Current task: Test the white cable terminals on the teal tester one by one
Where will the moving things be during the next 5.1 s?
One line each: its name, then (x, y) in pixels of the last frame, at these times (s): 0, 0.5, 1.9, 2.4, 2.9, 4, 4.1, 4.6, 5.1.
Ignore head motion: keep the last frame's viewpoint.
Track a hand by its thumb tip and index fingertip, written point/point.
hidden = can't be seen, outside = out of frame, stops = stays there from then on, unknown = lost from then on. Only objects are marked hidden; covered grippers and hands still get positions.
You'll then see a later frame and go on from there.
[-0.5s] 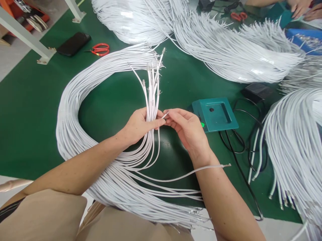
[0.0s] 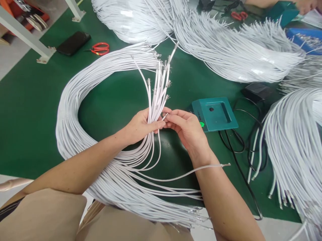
left hand: (167, 123)/(170, 112) (166, 123)/(167, 111) (163, 118)/(164, 108) (163, 120)/(162, 112) (163, 121)/(161, 113) (165, 120)/(170, 106) (164, 119)/(168, 105) (164, 119)/(166, 107) (168, 122)/(165, 115)
right hand: (166, 116)/(167, 117) (164, 116)/(165, 121) (180, 113)/(178, 115) (185, 113)/(179, 116) (194, 107)/(197, 95) (168, 112)/(170, 114) (174, 107)/(173, 110) (163, 115)/(166, 117) (175, 110)/(175, 114)

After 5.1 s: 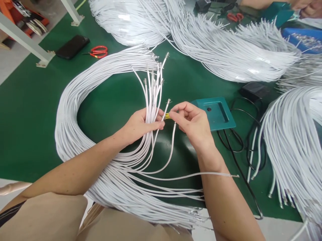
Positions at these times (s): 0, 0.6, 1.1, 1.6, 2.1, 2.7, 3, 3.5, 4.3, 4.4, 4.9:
bunch of white cables: (150, 118) (151, 119) (148, 119) (151, 119) (150, 119) (150, 117) (151, 117) (149, 117) (150, 118) (153, 121) (142, 112)
left hand: (165, 123)/(163, 115) (167, 127)/(161, 123) (164, 119)/(157, 115) (163, 121)/(166, 110) (162, 122)/(166, 112) (161, 121)/(161, 111) (162, 122)/(161, 113) (160, 123)/(159, 113) (162, 126)/(161, 115) (164, 129)/(162, 118) (157, 112)/(149, 110)
right hand: (172, 111)/(173, 115) (170, 109)/(167, 112) (164, 114)/(161, 111) (164, 117)/(168, 119) (164, 116)/(165, 122) (181, 115)/(176, 118) (182, 113)/(177, 116) (191, 108)/(193, 97) (164, 121)/(164, 130) (165, 114)/(167, 123) (154, 128)/(158, 135)

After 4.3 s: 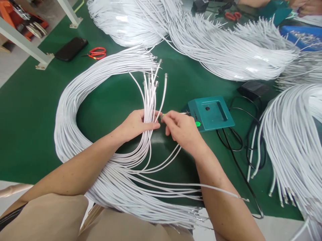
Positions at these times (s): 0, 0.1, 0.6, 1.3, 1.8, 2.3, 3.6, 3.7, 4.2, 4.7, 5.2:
bunch of white cables: (148, 118) (151, 121) (140, 113) (147, 117) (147, 118) (146, 118) (149, 117) (150, 117) (150, 117) (145, 114) (149, 120)
left hand: (161, 125)/(160, 115) (162, 128)/(161, 118) (155, 112)/(147, 110) (161, 119)/(154, 117) (161, 120)/(154, 117) (159, 120)/(155, 118) (160, 122)/(159, 113) (160, 122)/(159, 113) (160, 122)/(158, 114) (157, 118)/(156, 113) (160, 124)/(155, 119)
right hand: (162, 121)/(163, 130) (163, 114)/(165, 122) (153, 128)/(157, 135) (163, 111)/(165, 116) (163, 115)/(161, 113) (163, 117)/(166, 120) (181, 113)/(175, 117) (181, 113)/(175, 117) (192, 105)/(194, 94) (151, 139)/(156, 144) (162, 118)/(162, 123)

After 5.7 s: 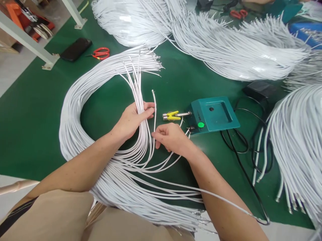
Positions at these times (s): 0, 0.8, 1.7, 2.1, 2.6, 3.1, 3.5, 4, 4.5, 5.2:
bunch of white cables: (141, 112) (150, 119) (149, 117) (150, 118) (149, 116) (152, 117) (151, 117) (145, 112) (147, 114) (151, 117)
left hand: (155, 110)/(149, 109) (166, 125)/(156, 118) (163, 120)/(156, 118) (163, 120)/(166, 109) (162, 120)/(162, 110) (165, 123)/(162, 113) (163, 122)/(161, 113) (159, 117)/(160, 110) (162, 121)/(156, 114) (166, 124)/(157, 118)
right hand: (155, 133)/(158, 142) (165, 113)/(166, 116) (167, 111)/(164, 115) (166, 112)/(165, 118) (180, 114)/(177, 116) (184, 113)/(178, 118) (195, 106)/(199, 94) (153, 140)/(157, 143) (164, 116)/(163, 119) (161, 116)/(166, 120)

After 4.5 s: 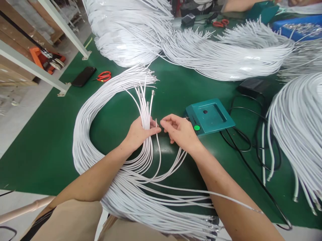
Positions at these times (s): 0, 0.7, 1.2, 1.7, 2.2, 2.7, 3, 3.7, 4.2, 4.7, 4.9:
left hand: (160, 129)/(154, 123) (164, 131)/(155, 127) (164, 130)/(154, 126) (162, 130)/(155, 123) (160, 131)/(163, 118) (160, 130)/(161, 119) (161, 128)/(160, 118) (162, 130)/(161, 122) (158, 128)/(156, 118) stops
right hand: (161, 124)/(161, 127) (157, 125)/(163, 128) (162, 123)/(161, 119) (162, 123)/(164, 126) (165, 120)/(164, 128) (167, 124)/(166, 127) (178, 120)/(175, 122) (183, 114)/(182, 108) (159, 135)/(157, 135) (158, 144)/(167, 152) (155, 136)/(159, 144)

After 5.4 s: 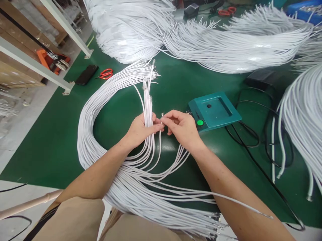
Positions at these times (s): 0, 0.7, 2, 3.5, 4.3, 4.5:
left hand: (164, 126)/(154, 121) (163, 125)/(155, 123) (162, 124)/(153, 123) (164, 125)/(161, 116) (161, 126)/(159, 118) (160, 124)/(158, 114)
right hand: (161, 118)/(163, 121) (164, 116)/(166, 122) (169, 107)/(161, 120) (181, 116)/(176, 120) (191, 107)/(192, 96) (171, 117)/(169, 114)

